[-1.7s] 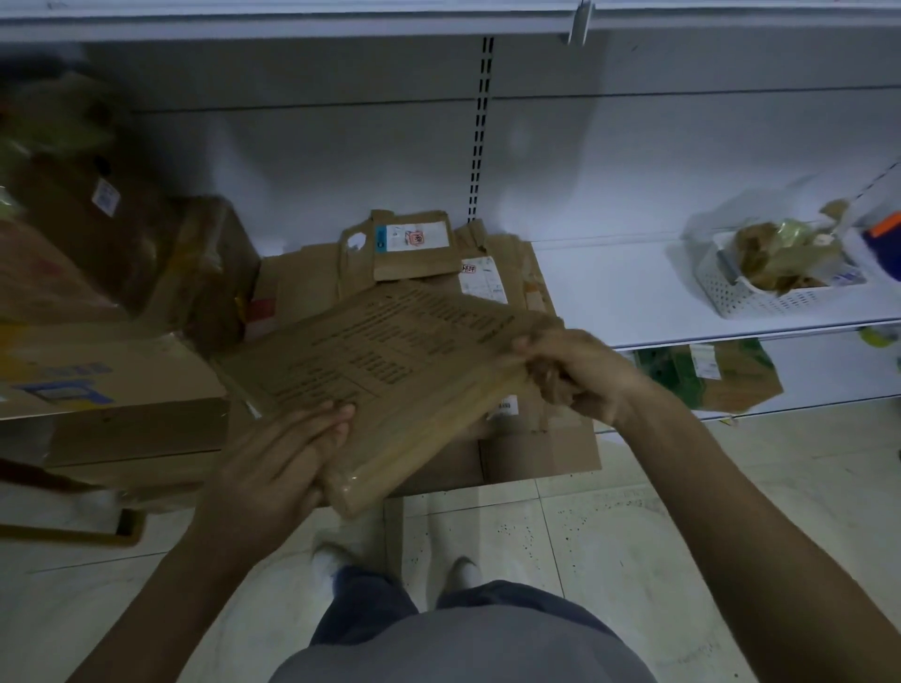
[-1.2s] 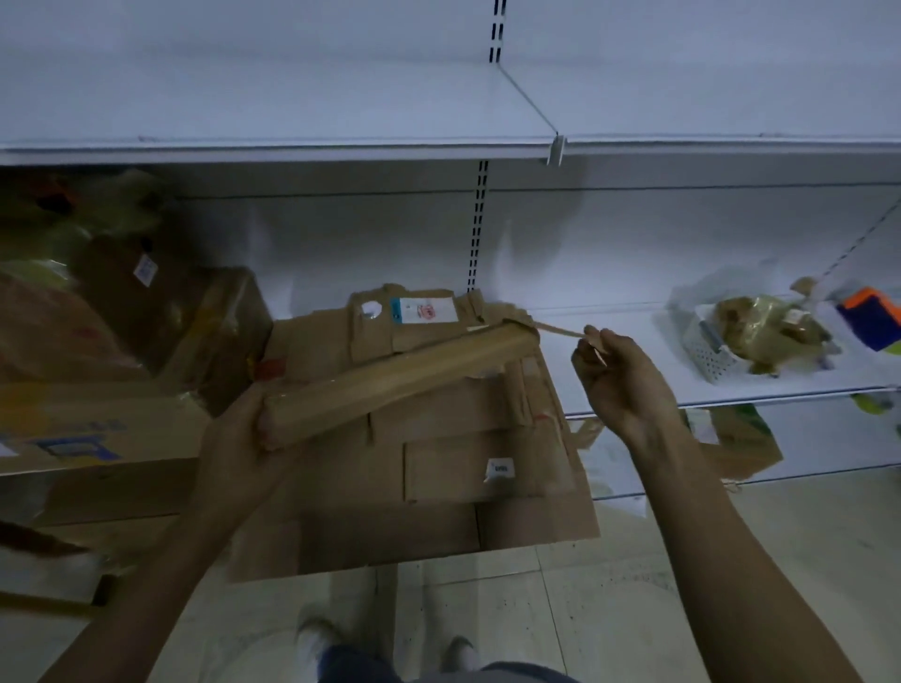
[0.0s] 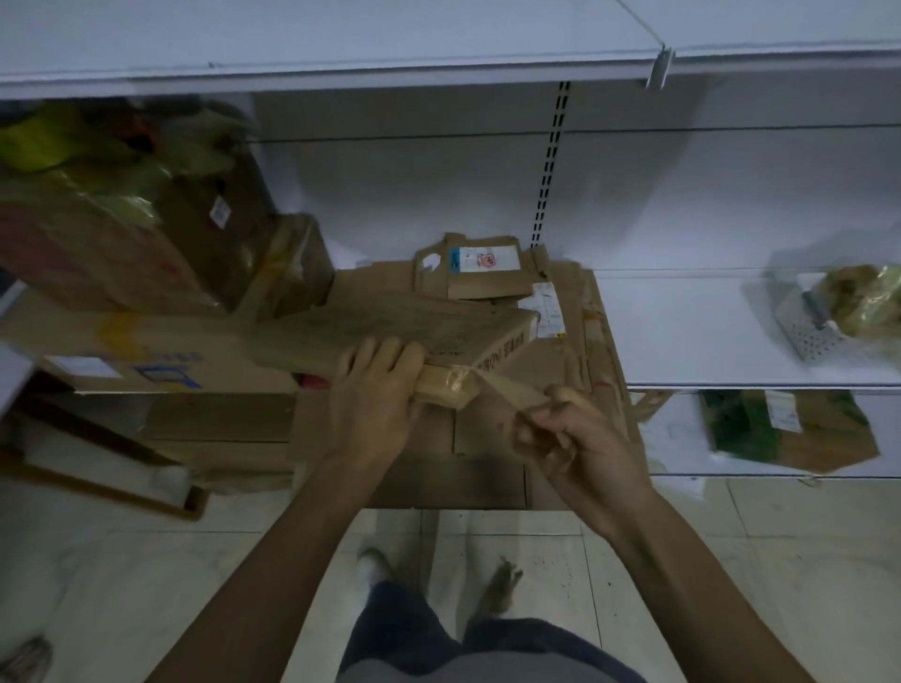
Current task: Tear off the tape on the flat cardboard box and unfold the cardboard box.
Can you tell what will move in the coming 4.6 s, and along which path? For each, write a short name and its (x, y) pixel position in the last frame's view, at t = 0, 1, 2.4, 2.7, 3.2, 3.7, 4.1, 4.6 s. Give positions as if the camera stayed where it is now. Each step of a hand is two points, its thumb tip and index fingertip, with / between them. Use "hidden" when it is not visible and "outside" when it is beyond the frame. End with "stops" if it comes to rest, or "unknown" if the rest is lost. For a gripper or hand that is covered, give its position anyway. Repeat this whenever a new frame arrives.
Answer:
flat printed cardboard box: (401, 345) (263, 369) (398, 308) (414, 279) (399, 380) (426, 465) (451, 511) (463, 467)
crumpled length of brown packing tape: (507, 390) (423, 562) (484, 431) (451, 413) (608, 214) (443, 435) (431, 430) (433, 404)
left hand: (409, 403)/(408, 374) (311, 405)/(321, 398) (424, 334)/(451, 299) (465, 378)/(405, 285) (335, 375)/(304, 360) (354, 392)/(339, 354) (361, 398)/(357, 384) (284, 337)/(316, 366)
right hand: (526, 417)/(566, 438) (412, 502)/(437, 539) (462, 359)/(447, 329) (403, 297)/(410, 304) (587, 229)/(588, 230) (419, 327)/(421, 384) (422, 344)/(409, 378) (424, 320)/(418, 275)

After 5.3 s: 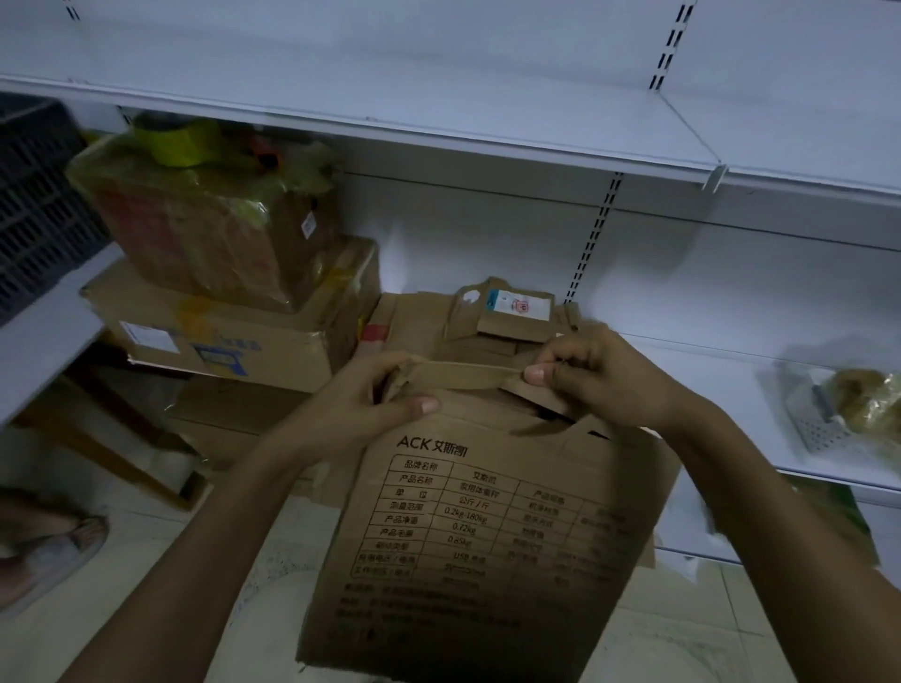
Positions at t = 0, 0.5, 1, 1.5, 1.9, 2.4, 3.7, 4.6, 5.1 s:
flat printed cardboard box: (486, 528) (473, 444) (464, 463) (405, 488) (360, 477) (347, 504) (376, 459) (461, 499) (456, 553)
crumpled length of brown packing tape: (542, 415) (535, 431) (527, 447) (518, 465) (512, 459) (511, 487) (475, 505) (547, 497) (511, 465)
left hand: (439, 398)/(449, 385) (461, 402)/(455, 360) (470, 392)/(447, 309) (479, 393)/(465, 327) (478, 393)/(440, 387) (472, 424)/(434, 408) (457, 436)/(489, 400) (370, 383)/(374, 381) (381, 450)/(408, 378)
right hand: (525, 366)/(526, 384) (520, 405)/(532, 369) (541, 350)/(535, 370) (498, 362)/(494, 378) (484, 368)/(490, 362) (480, 394)/(489, 399) (493, 416)/(485, 416) (627, 403)/(618, 423) (522, 467)/(543, 478)

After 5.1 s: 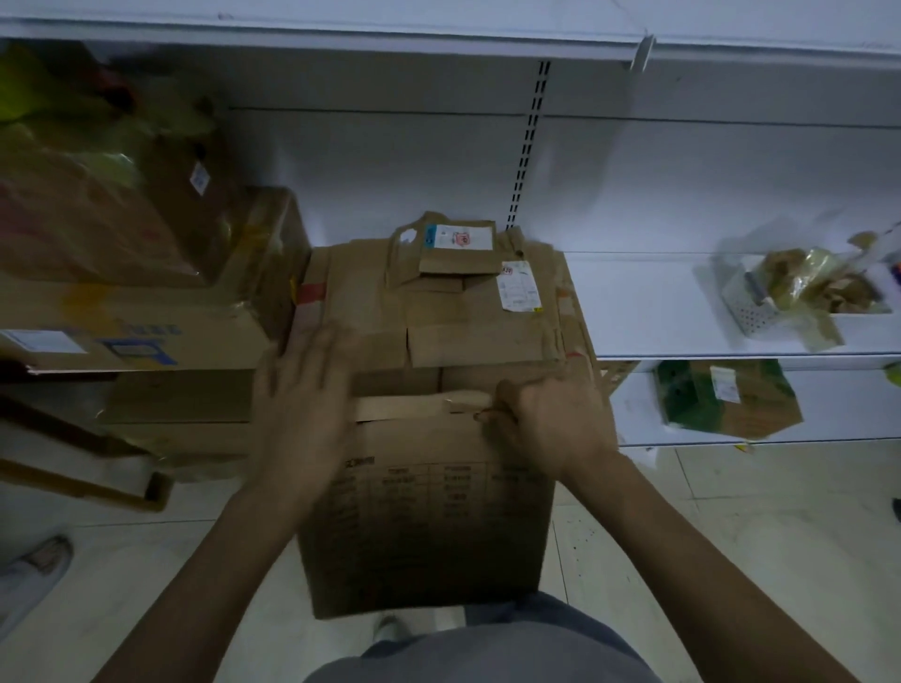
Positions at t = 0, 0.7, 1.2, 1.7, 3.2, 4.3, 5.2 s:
flat printed cardboard box: (429, 500) (404, 449) (419, 448) (437, 407) (513, 408) (385, 636) hidden
crumpled length of brown packing tape: (472, 403) (527, 367) (509, 354) (484, 335) (547, 343) (504, 558) hidden
left hand: (333, 415)/(347, 334) (299, 442)/(322, 410) (304, 436)/(313, 411) (441, 347)/(422, 271) (406, 361)/(439, 350) (383, 480)/(366, 517) unknown
right hand: (482, 403)/(506, 409) (583, 309)/(591, 344) (460, 365)/(479, 402) (489, 297)/(504, 354) (576, 294)/(584, 344) (505, 545)/(515, 546) unknown

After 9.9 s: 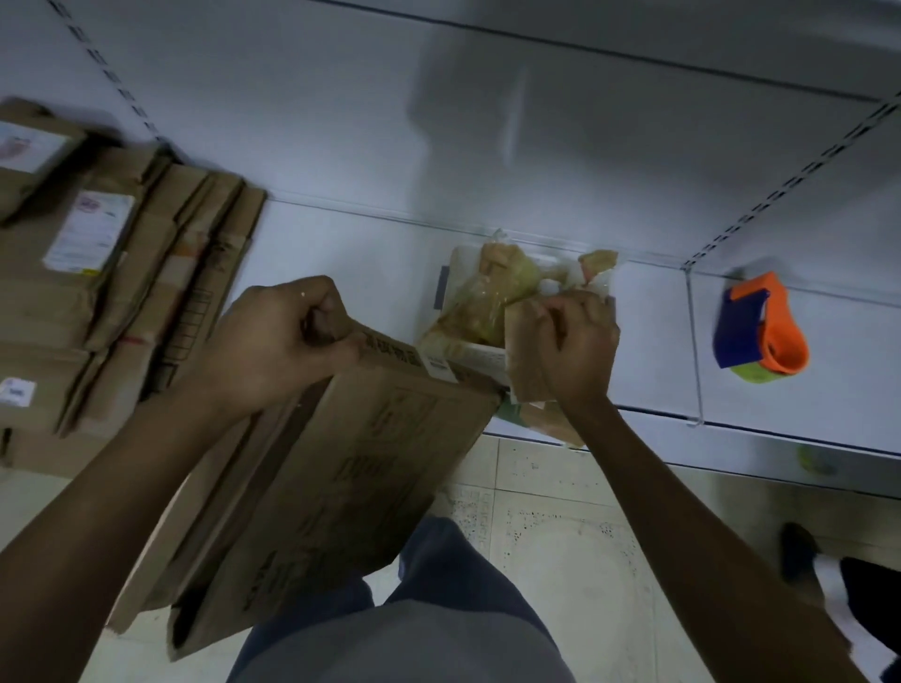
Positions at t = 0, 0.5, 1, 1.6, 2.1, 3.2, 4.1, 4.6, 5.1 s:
flat printed cardboard box: (331, 472) (256, 489) outside outside outside outside outside outside outside
left hand: (357, 343)/(341, 344) (178, 336)/(152, 353) outside outside outside outside outside outside outside
right hand: (550, 307)/(552, 307) (540, 313)/(535, 326) (110, 455)/(157, 361) outside outside outside outside unknown

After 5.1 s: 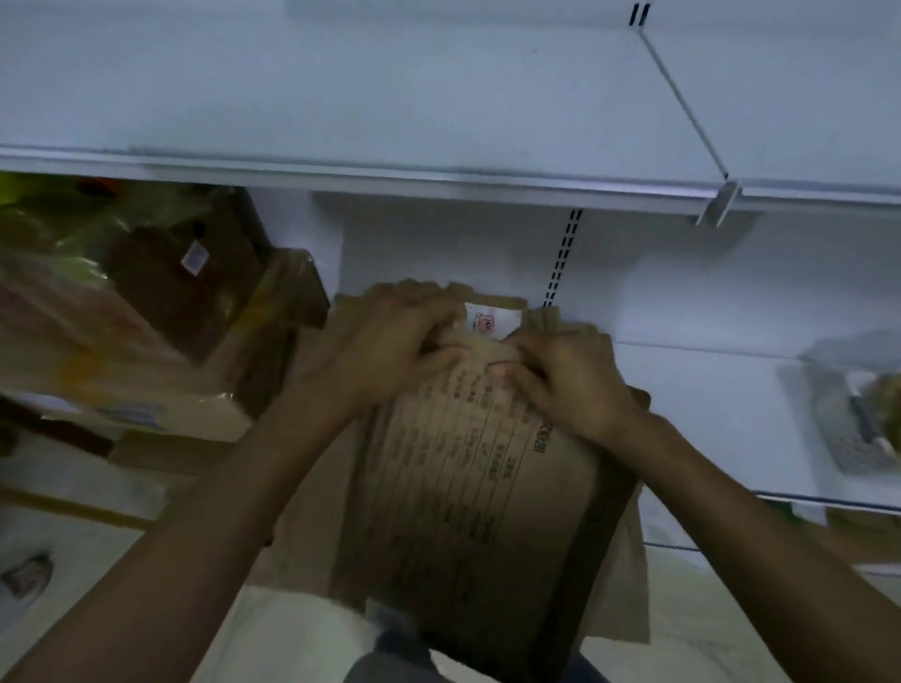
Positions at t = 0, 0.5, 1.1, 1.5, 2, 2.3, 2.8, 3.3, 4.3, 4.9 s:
flat printed cardboard box: (472, 500) (434, 423) (419, 451) (404, 471) (391, 485) (472, 378) (469, 357) (482, 412) (467, 441) (464, 446)
left hand: (471, 350)/(462, 327) (347, 379)/(359, 369) (386, 405)/(386, 394) (382, 360)/(402, 367) (382, 307)/(369, 363) (372, 305)/(411, 320) (393, 348)/(443, 355) (402, 371)/(445, 375) (387, 351)/(430, 380) (436, 357)/(446, 351)
right hand: (497, 361)/(493, 348) (563, 436)/(555, 434) (517, 388)/(529, 367) (431, 341)/(425, 321) (427, 349)/(440, 354) (386, 350)/(403, 334) (418, 385)/(418, 385) (419, 416)/(420, 400) (436, 383)/(433, 357) (448, 381)/(444, 367)

